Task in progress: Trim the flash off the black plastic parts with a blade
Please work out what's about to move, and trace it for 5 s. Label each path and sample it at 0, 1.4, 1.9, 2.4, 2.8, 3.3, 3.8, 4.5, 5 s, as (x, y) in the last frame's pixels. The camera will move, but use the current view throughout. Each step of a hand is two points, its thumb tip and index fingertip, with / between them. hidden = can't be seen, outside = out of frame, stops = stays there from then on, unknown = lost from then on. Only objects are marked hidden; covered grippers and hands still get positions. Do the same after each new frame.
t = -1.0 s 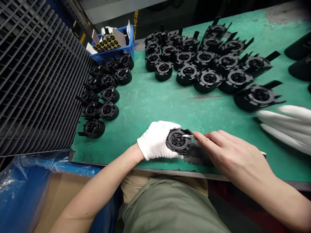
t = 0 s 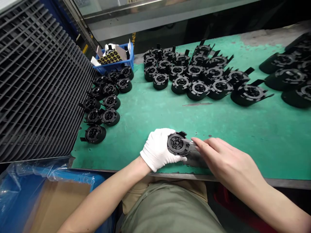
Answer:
round black plastic part with tabs: (177, 144) (179, 143) (179, 144) (175, 137) (173, 138) (173, 137) (155, 129) (170, 143) (170, 144)
slim metal craft knife: (191, 142) (188, 138) (188, 140) (194, 144) (181, 151) (181, 149) (194, 130) (177, 139) (181, 139)
left hand: (189, 162)/(177, 136) (189, 160)/(177, 135) (190, 161)/(178, 137) (182, 161)/(179, 124) (183, 154)/(171, 122) (181, 153)/(171, 121) (159, 146)/(153, 115) (175, 166)/(173, 131) (176, 165)/(173, 131)
right hand: (209, 148)/(194, 141) (204, 140)/(191, 137) (205, 142)/(190, 139) (202, 150)/(189, 139) (176, 154)/(170, 139) (182, 151)/(171, 144) (195, 136)/(186, 128) (182, 141)/(181, 138) (186, 142)/(182, 137)

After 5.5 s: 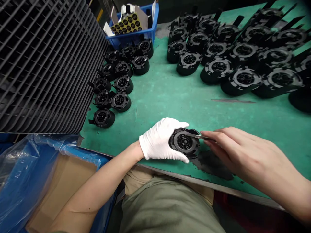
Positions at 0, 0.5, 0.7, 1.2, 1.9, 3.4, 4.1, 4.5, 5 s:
round black plastic part with tabs: (185, 142) (185, 142) (185, 141) (174, 138) (173, 143) (182, 145) stops
slim metal craft knife: (202, 137) (196, 139) (208, 137) (214, 135) (210, 132) (196, 138) (194, 138) (196, 141) (196, 142)
left hand: (190, 167)/(189, 126) (189, 167)/(188, 127) (190, 164)/(188, 125) (180, 144)/(163, 115) (188, 164)/(169, 126) (189, 175)/(189, 134) (186, 175)/(191, 134) stops
right hand: (206, 143)/(203, 137) (211, 145)/(201, 139) (214, 144)/(209, 137) (218, 141)/(208, 132) (213, 140)/(206, 130) (214, 132)/(192, 137) (211, 130)/(190, 134) (224, 142)/(195, 138) (226, 146)/(197, 141)

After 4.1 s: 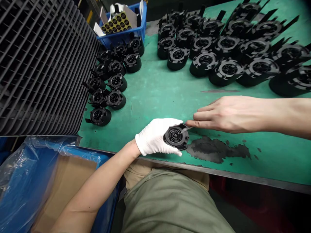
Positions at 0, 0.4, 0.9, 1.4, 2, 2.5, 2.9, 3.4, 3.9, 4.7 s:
slim metal craft knife: (187, 128) (189, 131) (189, 132) (188, 128) (191, 132) (190, 135) (200, 140) (194, 143) (197, 139) (196, 141)
left hand: (182, 162)/(184, 125) (183, 162)/(183, 126) (181, 163)/(184, 125) (182, 161)/(184, 124) (182, 162)/(185, 124) (182, 161)/(184, 124) (190, 163)/(180, 118) (187, 160)/(184, 120) (187, 161)/(184, 121) (189, 163)/(183, 122)
right hand: (201, 119)/(184, 125) (214, 130)/(188, 129) (216, 133)/(190, 131) (195, 118)/(189, 121) (220, 133)/(195, 129) (214, 133)/(190, 132) (215, 144)/(200, 133) (212, 148)/(194, 143) (219, 147)/(194, 136) (201, 151)/(194, 136)

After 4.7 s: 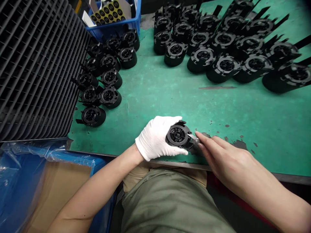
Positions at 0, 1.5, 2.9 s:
left hand: (189, 162)/(182, 119) (180, 147)/(191, 122) (196, 151)/(173, 120)
right hand: (201, 149)/(193, 133) (218, 152)/(194, 140) (205, 146)/(199, 149)

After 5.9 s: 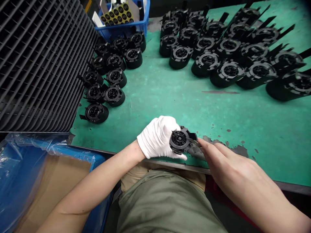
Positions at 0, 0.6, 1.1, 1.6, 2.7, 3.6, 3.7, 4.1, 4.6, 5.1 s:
round black plastic part with tabs: (180, 140) (180, 139) (181, 130) (179, 129) (181, 132) stops
slim metal craft knife: (197, 142) (195, 141) (210, 140) (195, 140) (195, 134) (195, 134) (195, 134) (194, 132) (192, 136) (190, 136)
left hand: (194, 165)/(173, 136) (194, 164)/(175, 137) (191, 151)/(173, 126) (183, 152)/(184, 113) (184, 155)/(190, 116) (183, 156)/(190, 117) (183, 156)/(190, 117) (185, 155)/(185, 117) (191, 153)/(178, 117) (190, 153)/(178, 119)
right hand: (217, 161)/(195, 140) (221, 162)/(199, 151) (212, 148)/(197, 140) (206, 150)/(196, 137) (214, 143)/(197, 135) (221, 144)/(199, 134) (223, 145)/(198, 133) (213, 133)/(195, 130) (213, 148)/(192, 135) (213, 147)/(190, 135)

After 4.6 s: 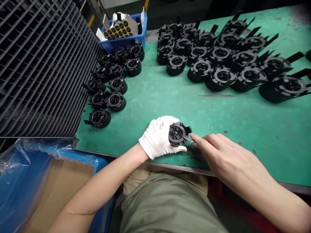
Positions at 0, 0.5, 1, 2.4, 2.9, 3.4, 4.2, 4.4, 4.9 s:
round black plastic part with tabs: (178, 134) (177, 134) (178, 133) (180, 132) (180, 133) (181, 133) (177, 122) (174, 129) (175, 133)
slim metal craft knife: (190, 138) (188, 138) (188, 136) (200, 127) (196, 129) (192, 130) (212, 134) (203, 134) (191, 129)
left hand: (190, 155)/(176, 121) (189, 155)/(177, 122) (189, 152)/(177, 122) (180, 148)/(191, 115) (182, 146)/(191, 118) (183, 149)/(191, 119) (183, 137)/(178, 108) (180, 149)/(176, 113) (184, 155)/(179, 122)
right hand: (211, 149)/(190, 137) (210, 148)/(188, 137) (207, 146)/(189, 139) (207, 131)/(197, 127) unknown

